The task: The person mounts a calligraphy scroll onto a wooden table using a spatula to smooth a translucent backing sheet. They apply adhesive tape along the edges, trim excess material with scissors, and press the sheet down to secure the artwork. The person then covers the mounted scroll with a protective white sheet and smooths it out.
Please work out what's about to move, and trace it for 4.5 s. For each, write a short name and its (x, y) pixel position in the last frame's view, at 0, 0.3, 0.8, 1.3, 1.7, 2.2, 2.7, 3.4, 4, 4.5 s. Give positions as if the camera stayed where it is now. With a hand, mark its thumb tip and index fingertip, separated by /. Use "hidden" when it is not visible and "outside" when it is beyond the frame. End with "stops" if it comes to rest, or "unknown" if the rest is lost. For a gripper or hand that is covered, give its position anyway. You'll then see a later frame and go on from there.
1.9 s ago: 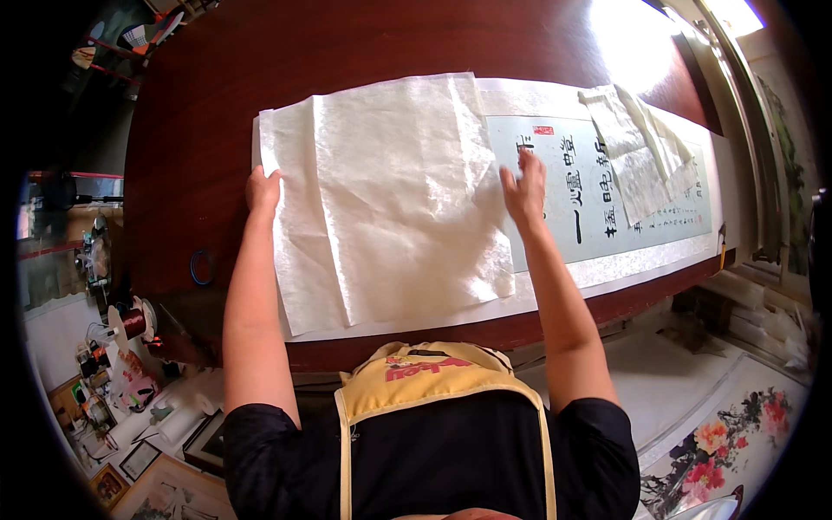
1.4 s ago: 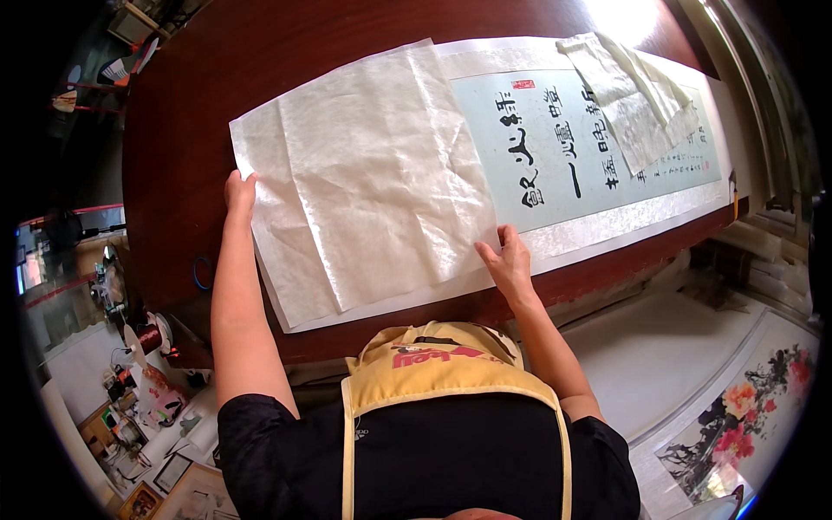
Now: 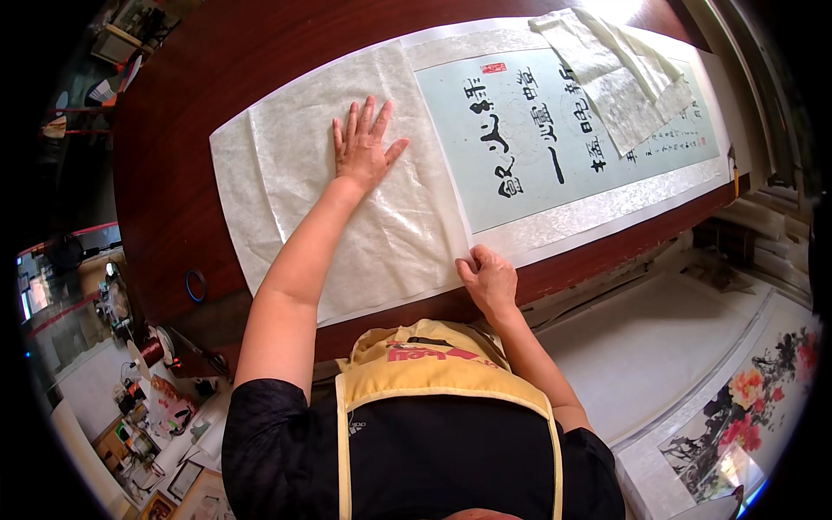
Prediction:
large white silk sheet: (341, 188) (340, 187) (361, 201) (362, 202) (375, 176) stops
yellow-handled tacking iron: (733, 172) (733, 172) (733, 172) (733, 172) (733, 172) (733, 172) (720, 162) (594, 211) (494, 239) (511, 279)
right hand: (461, 263)/(473, 264) (460, 263)/(473, 265) (474, 263)/(482, 268) (478, 261)/(485, 268) (473, 261)/(479, 267) (706, 191)/(714, 193) (716, 167)/(721, 174) (617, 227)/(614, 215) (518, 247)/(521, 245) (538, 278)/(542, 275)

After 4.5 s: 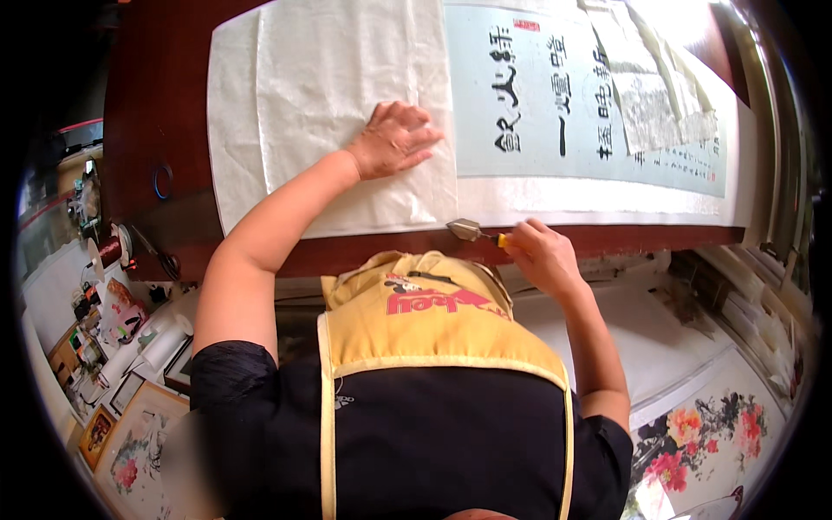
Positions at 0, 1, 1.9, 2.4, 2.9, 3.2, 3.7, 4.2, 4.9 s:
yellow-handled tacking iron: (486, 235) (567, 109) (550, 105) (553, 108) (548, 109) (547, 111) (541, 102) (460, 9) outside
left hand: (426, 153)/(439, 135) outside outside outside outside outside outside outside (421, 33)/(423, 11)
right hand: (514, 243)/(519, 241) (581, 139)/(586, 137) (565, 135)/(571, 132) (565, 137)/(572, 133) (561, 141)/(567, 136) (559, 142)/(566, 138) (554, 133)/(560, 128) (478, 33)/(485, 28) outside

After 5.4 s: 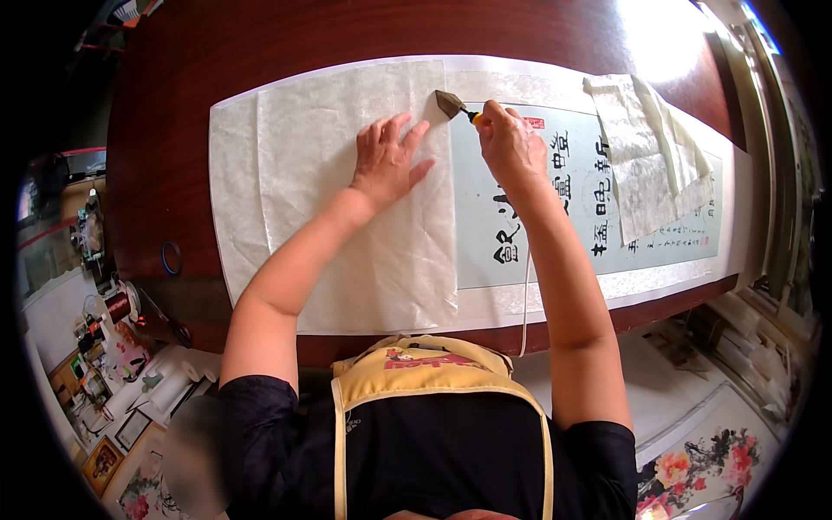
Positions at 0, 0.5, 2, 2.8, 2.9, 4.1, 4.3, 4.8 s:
yellow-handled tacking iron: (467, 112) (467, 114) (468, 272) (475, 247) (472, 243) (469, 310) (473, 318) (604, 327)
left hand: (426, 162)/(425, 127) (431, 241)/(436, 205) (428, 293)/(423, 246) unknown
right hand: (483, 124)/(488, 125) (485, 122)/(493, 123) (491, 275)/(496, 274) (495, 246)/(502, 245) (492, 241)/(498, 240) (491, 313)/(497, 312) (494, 322)/(498, 320) (592, 333)/(596, 331)

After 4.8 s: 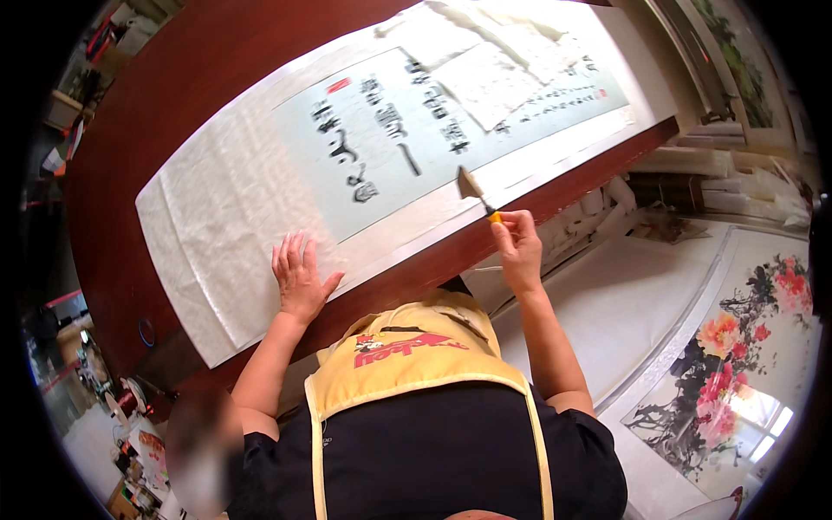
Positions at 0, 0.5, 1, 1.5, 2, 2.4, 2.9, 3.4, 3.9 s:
smaller white silk sheet: (484, 55) (473, 49) (466, 39) (566, 73) (558, 77) (559, 81) (544, 78) (586, 71) (586, 73)
yellow-handled tacking iron: (484, 203) (678, 233) (698, 185) (680, 99) (664, 82) (660, 79) (668, 79) stops
left hand: (341, 272)/(317, 235) (474, 113)/(470, 93) (498, 47)/(497, 49) (623, 84)/(611, 80) unknown
right hand: (496, 224)/(501, 220) (671, 241)/(673, 237) (697, 196)/(699, 195) (679, 110)/(681, 108) (662, 93)/(663, 89) (655, 90)/(659, 80) (613, 77)/(611, 70) (646, 89)/(647, 84) (654, 94)/(656, 97)

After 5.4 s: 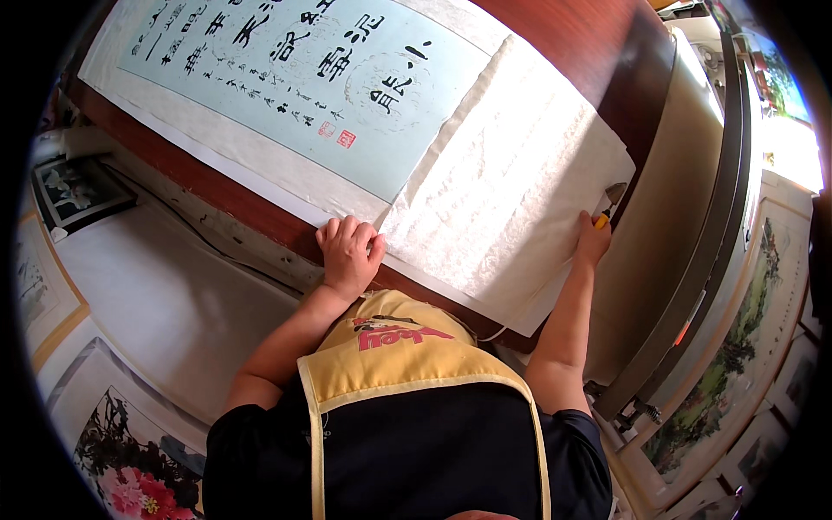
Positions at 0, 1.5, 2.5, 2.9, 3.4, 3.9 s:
smaller white silk sheet: (507, 182) (502, 193) (499, 196) (495, 191) (495, 191) (528, 164)
yellow-handled tacking iron: (608, 209) (608, 209) (442, 231) (418, 236) (395, 263) (545, 236)
left hand: (381, 238)/(370, 242) (381, 238)/(371, 240) (377, 237)/(364, 218) (379, 237)/(370, 218) (353, 173)/(358, 158) (394, 211)/(430, 201)
right hand: (583, 212)/(590, 221) (589, 212)/(595, 218) (465, 252)/(470, 234) (432, 260)/(438, 258) (404, 284)/(412, 286) (531, 249)/(530, 254)

